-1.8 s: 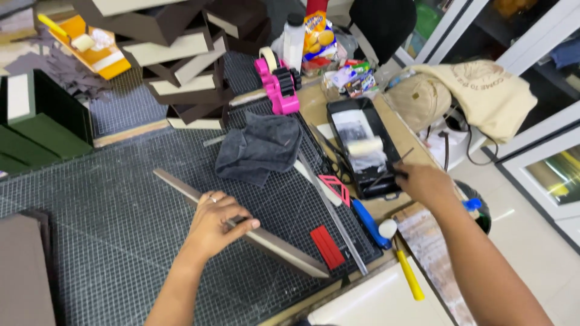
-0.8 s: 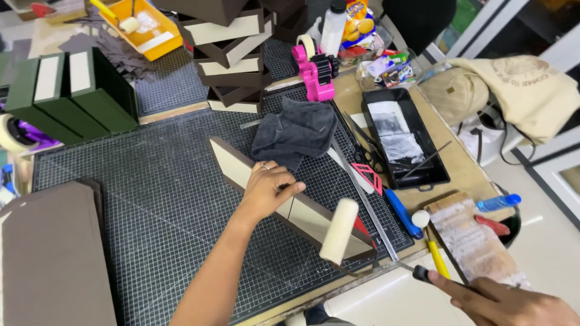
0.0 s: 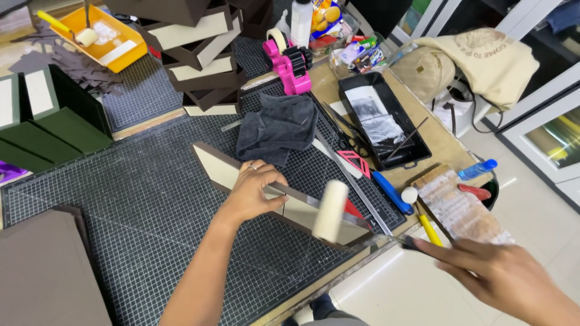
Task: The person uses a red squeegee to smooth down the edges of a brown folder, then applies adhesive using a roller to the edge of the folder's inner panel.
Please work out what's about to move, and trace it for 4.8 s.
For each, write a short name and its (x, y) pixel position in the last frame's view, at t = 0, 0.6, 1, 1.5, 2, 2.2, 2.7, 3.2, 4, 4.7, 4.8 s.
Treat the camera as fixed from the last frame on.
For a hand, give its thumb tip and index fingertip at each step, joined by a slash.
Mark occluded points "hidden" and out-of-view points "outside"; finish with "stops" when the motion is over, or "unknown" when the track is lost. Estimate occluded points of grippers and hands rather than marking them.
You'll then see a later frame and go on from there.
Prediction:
brown folder cover with cream inner panels: (285, 201) (280, 203) (275, 203) (270, 200) (266, 198) (267, 198) (264, 201) (271, 202) (281, 200) (273, 200) (273, 201)
glue roller with black handle: (330, 211) (304, 208) (239, 185) (203, 172) (172, 156) (165, 147) (186, 158) (283, 187) (296, 182) (390, 181) (379, 184)
left hand: (286, 200)/(284, 191) (276, 201)/(285, 175) (219, 173)/(234, 144) (198, 165)/(203, 131) (205, 162)/(194, 128) (205, 164)/(193, 133) (193, 159)/(190, 130) (195, 164)/(190, 130) (199, 166)/(190, 134) (196, 170)/(188, 137) (194, 172)/(188, 139)
right hand: (445, 269)/(418, 238) (408, 259)/(387, 232) (331, 222)/(310, 205) (286, 204)/(279, 199) (244, 195)/(243, 188) (241, 191)/(243, 185) (267, 198)/(249, 181) (378, 238)/(357, 210) (393, 229)/(373, 203) (497, 261)/(485, 227) (485, 260)/(468, 225)

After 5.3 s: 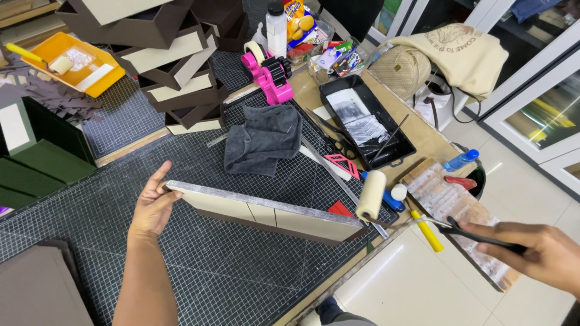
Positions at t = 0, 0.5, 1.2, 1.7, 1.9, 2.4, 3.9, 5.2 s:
brown folder cover with cream inner panels: (264, 214) (263, 214) (261, 214) (225, 204) (181, 235) (149, 287) (206, 309) (231, 240)
glue roller with black handle: (371, 196) (384, 179) (368, 133) stops
dark grey cloth: (264, 139) (264, 139) (264, 139) (264, 139) (264, 139) (264, 139) (246, 180) (261, 120)
left hand: (181, 194)/(170, 162) (179, 195)/(169, 164) (172, 197)/(153, 166) (260, 268)/(175, 242) (275, 278)/(211, 277) outside outside (156, 321)/outside
right hand: (482, 254)/(461, 222) (484, 248)/(468, 217) (368, 243)/(356, 203) (288, 241)/(303, 255) (254, 294)/(234, 270) (280, 144)/(290, 154) (207, 154)/(212, 148) (273, 150)/(285, 133)

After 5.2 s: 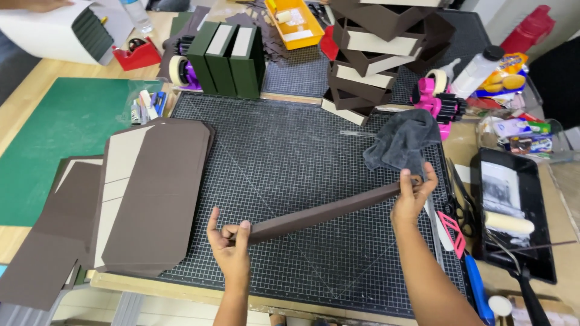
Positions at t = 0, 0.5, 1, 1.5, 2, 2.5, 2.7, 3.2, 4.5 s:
brown folder cover with cream inner panels: (324, 214) (353, 204) (364, 204) (360, 206) (359, 207) (329, 217) (323, 223) (316, 225) (311, 221)
red squeegee: hidden hidden (424, 282) (429, 222) (442, 185) (407, 192) (326, 218) (322, 216) (200, 242)
left hand: (245, 225)/(215, 208) (362, 225)/(344, 167) (370, 215)/(373, 179) (370, 216)/(373, 184) (370, 217)/(374, 185) (324, 235)/(333, 188) (323, 236)/(335, 193) (289, 249)/(304, 204) (242, 255)/(241, 263)
right hand: (407, 172)/(426, 166) (402, 172)/(425, 165) (424, 260)/(440, 264) (416, 224)/(436, 210) (435, 196)/(446, 185) (408, 198)/(424, 178) (329, 228)/(339, 204) (337, 220)/(352, 196) (238, 250)/(244, 219)

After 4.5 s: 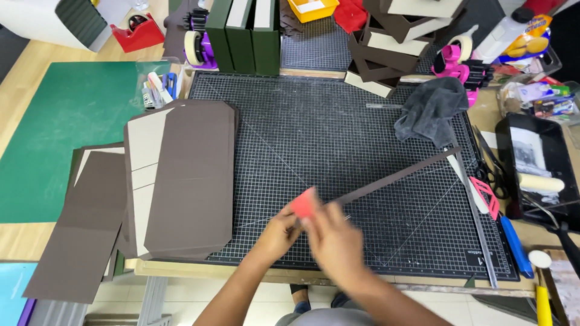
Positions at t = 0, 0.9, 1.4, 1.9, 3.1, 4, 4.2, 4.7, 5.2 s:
brown folder cover with cream inner panels: (372, 188) (365, 189) (354, 190) (359, 197) (358, 197) (368, 196) (363, 195) (360, 193) (358, 192)
red squeegee: (304, 205) (459, 229) (472, 235) (494, 245) stops
left hand: (302, 227)/(303, 234) (296, 224)/(302, 211) (288, 221)/(261, 185) (429, 187)/(427, 183) (421, 185)/(412, 183) (394, 191)/(389, 183) (388, 191)/(382, 185) (368, 191)/(361, 186) (353, 191)/(346, 187)
right hand: (306, 219)/(310, 189) (450, 235)/(465, 222) (440, 160)/(449, 140) (444, 173)/(456, 155) (449, 182)/(451, 164) (412, 185)/(410, 182) (397, 189)/(393, 184) (374, 192)/(370, 187) (361, 189)/(357, 186)

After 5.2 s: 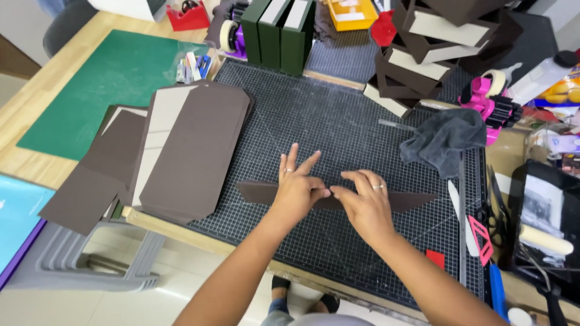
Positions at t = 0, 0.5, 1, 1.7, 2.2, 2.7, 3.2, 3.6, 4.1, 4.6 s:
left hand: (330, 196)/(325, 191) (314, 193)/(310, 188) (299, 195)/(293, 189) (267, 191)/(264, 187) (258, 189)/(255, 185) (252, 183)/(255, 183) (249, 183)/(250, 184) (320, 195)/(313, 190) (305, 187)/(299, 182) (291, 182)/(284, 179)
right hand: (336, 194)/(334, 191) (318, 197)/(314, 195) (303, 195)/(303, 189) (285, 190)/(282, 186) (288, 190)/(280, 182) (427, 194)/(419, 189) (429, 195)/(426, 189) (408, 198)/(401, 193) (370, 190)/(367, 186) (344, 187)/(340, 181)

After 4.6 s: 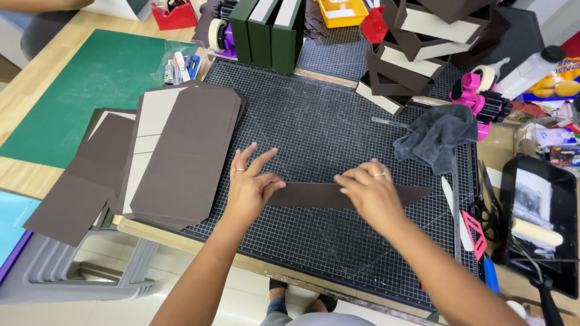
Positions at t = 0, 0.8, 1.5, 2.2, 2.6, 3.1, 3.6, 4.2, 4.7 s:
brown folder cover with cream inner panels: (328, 196) (324, 195) (331, 198) (337, 180) (308, 197) (334, 199) (343, 202) (338, 201) (338, 201)
red squeegee: (423, 287) (423, 287) (423, 287) (423, 287) (434, 270) (435, 266) (401, 207) (370, 163) (338, 163)
left hand: (287, 184)/(280, 181) (264, 184)/(259, 181) (253, 189)/(256, 185) (259, 199)/(259, 188) (307, 270)/(328, 241) (342, 226)/(352, 206) (345, 221)/(343, 195) (339, 211)/(335, 189) (338, 206)/(335, 183)
right hand: (340, 188)/(337, 182) (318, 185)/(317, 179) (426, 194)/(422, 189) (429, 165)/(427, 160) (437, 264)/(448, 253) (421, 272)/(436, 269) (398, 216)/(405, 214) (375, 183)/(375, 176) (342, 189)/(345, 172)

